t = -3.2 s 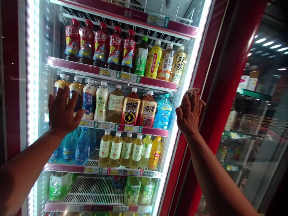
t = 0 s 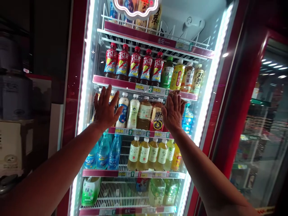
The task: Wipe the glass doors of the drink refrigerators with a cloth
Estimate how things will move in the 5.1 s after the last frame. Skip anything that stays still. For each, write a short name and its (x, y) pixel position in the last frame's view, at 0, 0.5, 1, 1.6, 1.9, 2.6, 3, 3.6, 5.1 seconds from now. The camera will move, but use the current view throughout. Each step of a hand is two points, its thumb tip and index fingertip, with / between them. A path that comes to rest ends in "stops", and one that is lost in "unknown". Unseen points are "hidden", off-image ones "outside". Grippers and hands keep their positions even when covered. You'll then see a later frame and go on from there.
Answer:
small brownish wiping cloth: (176, 98) (169, 98) (159, 98) (147, 97) (140, 91) (122, 96) (108, 89) (92, 91) (77, 87)
left hand: (123, 107)/(120, 91) (121, 109)/(119, 93) (119, 110)/(117, 94) (113, 109)/(114, 94) (110, 108)/(115, 95) (103, 108)/(107, 94) (96, 106)/(97, 93) (80, 105)/(81, 93) (83, 109)/(67, 85)
right hand: (163, 108)/(169, 95) (157, 108)/(164, 94) (146, 109)/(152, 95) (133, 109)/(139, 94) (126, 103)/(134, 89) (111, 111)/(113, 95) (99, 105)/(102, 90) (86, 108)/(83, 93) (69, 101)/(61, 85)

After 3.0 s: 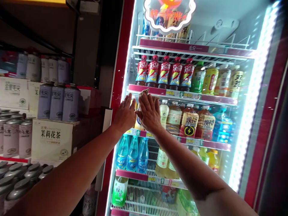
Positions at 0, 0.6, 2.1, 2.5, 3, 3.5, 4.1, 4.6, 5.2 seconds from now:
small brownish wiping cloth: (146, 96) (132, 98) (121, 95) (123, 92) (131, 90) (144, 92) (170, 91) (183, 92) (193, 93)
left hand: (134, 111)/(135, 99) (124, 111)/(124, 100) (129, 114)/(115, 94) (128, 112)/(116, 94) (124, 111)/(119, 96) (137, 108)/(133, 92) (148, 105)/(141, 90) (147, 106)/(140, 90) (148, 106)/(139, 91)
right hand: (138, 111)/(140, 97) (127, 113)/(125, 100) (114, 107)/(110, 94) (117, 103)/(116, 90) (123, 103)/(124, 89) (137, 105)/(138, 91) (158, 104)/(161, 90) (172, 105)/(176, 90) (182, 108)/(183, 93)

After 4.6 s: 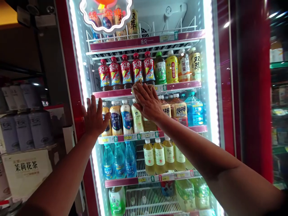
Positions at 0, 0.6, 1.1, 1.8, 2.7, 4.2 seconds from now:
small brownish wiping cloth: (139, 90) (149, 88) (158, 88) (163, 95) (182, 85) (215, 83)
right hand: (133, 105)/(132, 89) (143, 105)/(142, 90) (152, 107)/(150, 91) (160, 113)/(157, 97) (174, 101)/(172, 86) (199, 97)/(201, 81)

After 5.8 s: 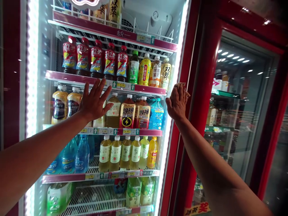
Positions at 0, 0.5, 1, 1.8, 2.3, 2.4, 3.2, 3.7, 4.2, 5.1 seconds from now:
small brownish wiping cloth: (181, 91) (180, 87) (172, 86) (162, 83) (151, 79) (143, 79) (128, 81) (119, 79) (109, 80) (82, 76)
left hand: (113, 103)/(112, 86) (113, 104)/(112, 85) (113, 104)/(112, 85) (113, 104)/(112, 85) (113, 104)/(112, 86) (113, 103)/(112, 86) (109, 102)/(103, 82) (108, 99)/(98, 81) (91, 97)/(97, 86) (66, 92)/(68, 75)
right hand: (166, 100)/(173, 87) (169, 96)/(172, 83) (164, 94)/(166, 83) (153, 92)/(155, 79) (143, 90)/(145, 76) (136, 91)/(137, 76) (123, 95)/(123, 80) (114, 93)/(114, 78) (105, 92)/(103, 77) (78, 92)/(76, 74)

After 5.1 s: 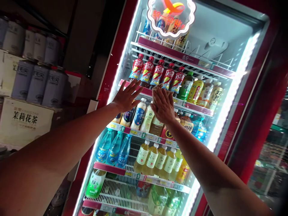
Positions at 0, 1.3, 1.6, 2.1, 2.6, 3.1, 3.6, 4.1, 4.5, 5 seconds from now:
small brownish wiping cloth: (159, 92) (147, 81) (139, 83) (131, 80) (120, 77) (110, 79) (122, 63) (134, 66) (143, 73) (156, 77)
left hand: (140, 101)/(144, 88) (131, 95)/(137, 87) (124, 89)/(129, 84) (108, 89)/(112, 78) (102, 87)/(110, 81) (101, 85)/(101, 61) (102, 88)/(107, 65) (103, 90)/(114, 75) (116, 90)/(120, 75) (135, 93)/(137, 79)
right hand: (151, 103)/(153, 89) (137, 90)/(141, 78) (131, 94)/(133, 81) (121, 89)/(125, 76) (110, 88)/(113, 75) (104, 90)/(103, 78) (112, 75)/(114, 62) (123, 77)/(127, 65) (132, 84)/(136, 70) (146, 86)/(150, 74)

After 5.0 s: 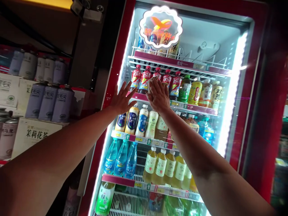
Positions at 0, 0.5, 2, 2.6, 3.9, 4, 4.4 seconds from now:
small brownish wiping cloth: (154, 85) (171, 85) (198, 93) (208, 96) (248, 103) (249, 101) (250, 100)
left hand: (136, 102)/(137, 88) (136, 102)/(136, 89) (177, 108)/(177, 93) (177, 108)/(177, 94) (182, 111)/(179, 96) (182, 113)/(180, 96) (181, 113)/(181, 97)
right hand: (146, 94)/(148, 82) (162, 96)/(162, 84) (189, 104)/(191, 91) (199, 107)/(200, 94) (230, 108)/(236, 97) (231, 107)/(236, 96) (231, 105)/(238, 92)

